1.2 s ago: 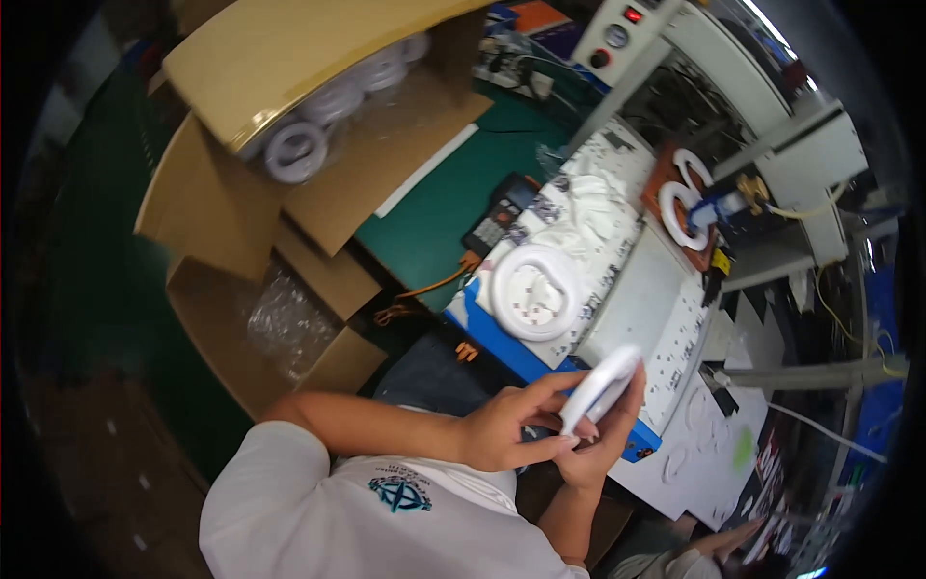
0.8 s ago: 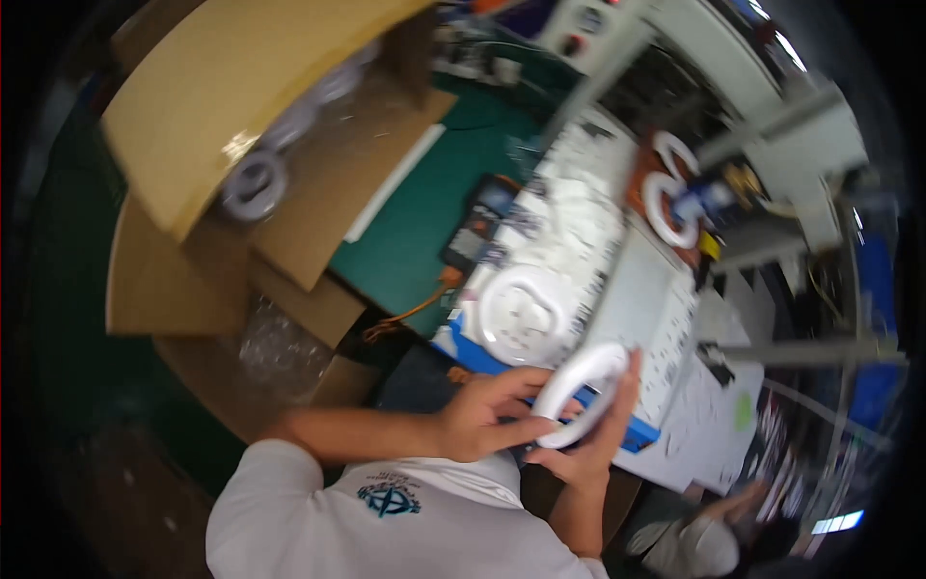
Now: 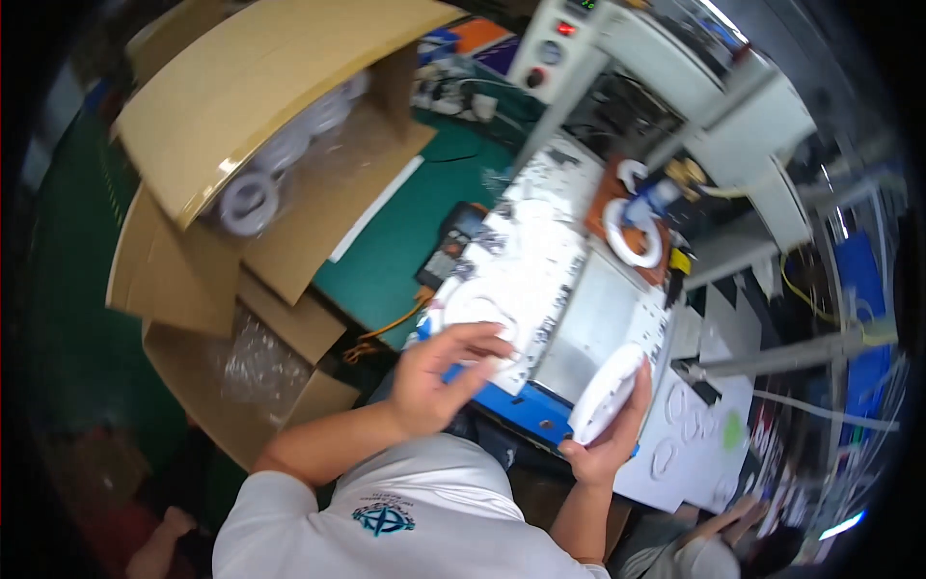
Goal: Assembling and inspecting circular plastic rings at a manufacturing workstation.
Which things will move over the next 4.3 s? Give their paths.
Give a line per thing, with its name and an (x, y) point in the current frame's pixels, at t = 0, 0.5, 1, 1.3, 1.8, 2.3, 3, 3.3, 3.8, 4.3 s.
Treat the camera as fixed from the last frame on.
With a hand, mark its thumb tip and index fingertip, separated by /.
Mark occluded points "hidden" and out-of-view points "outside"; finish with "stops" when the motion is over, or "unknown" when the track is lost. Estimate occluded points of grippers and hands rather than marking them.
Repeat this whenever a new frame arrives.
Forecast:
white plastic ring: (606, 395) (624, 392) (613, 385) (617, 388) (634, 395) (645, 411) (658, 274) (617, 255) (615, 265) (633, 261)
white plastic ring: (635, 178) (635, 178) (635, 178) (635, 178) (635, 178) (633, 214) (548, 247) (462, 265) (490, 275) (513, 289)
left hand: (489, 368)/(500, 329) (489, 324)/(496, 298) (495, 346)/(505, 330) (498, 350)/(510, 335) (580, 331)/(597, 307) (651, 259)/(650, 236) (553, 303)/(545, 283) (466, 311)/(455, 300) (487, 328)/(483, 309) (506, 345)/(506, 322)
right hand: (560, 450)/(645, 368) (577, 431)/(649, 378) (564, 425)/(641, 371) (575, 429)/(643, 374) (593, 434)/(657, 384) (598, 443)/(668, 401) (637, 301)/(674, 260) (600, 285)/(629, 240) (591, 281)/(628, 255) (642, 262)/(676, 243)

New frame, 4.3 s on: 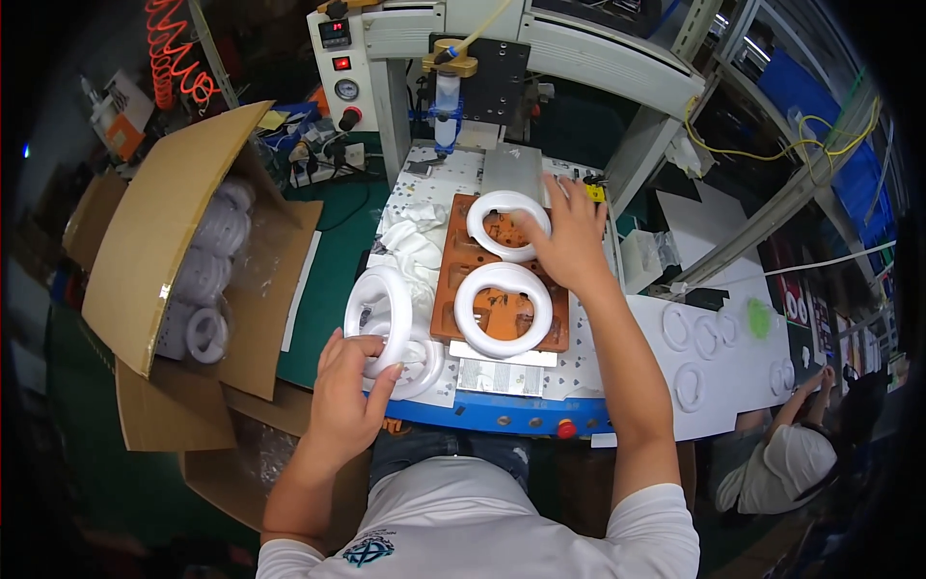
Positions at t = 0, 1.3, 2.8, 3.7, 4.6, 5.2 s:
white plastic ring: (378, 321) (667, 358) (650, 352) (656, 384) stops
white plastic ring: (407, 362) (407, 362) (378, 352) (474, 329) (620, 350) (570, 335)
white plastic ring: (503, 308) (503, 308) (503, 308) (503, 308) (501, 328) (427, 292)
left hand: (396, 372)/(383, 353) (345, 346)/(329, 332) (316, 326)/(312, 319) (392, 350)/(394, 309) (494, 392)/(502, 351) (427, 374)/(428, 345)
right hand: (517, 222)/(552, 180) (689, 396)/(682, 379) (678, 387)/(668, 370) (673, 388)/(691, 377) (575, 404)/(645, 320) (544, 383)/(600, 302)

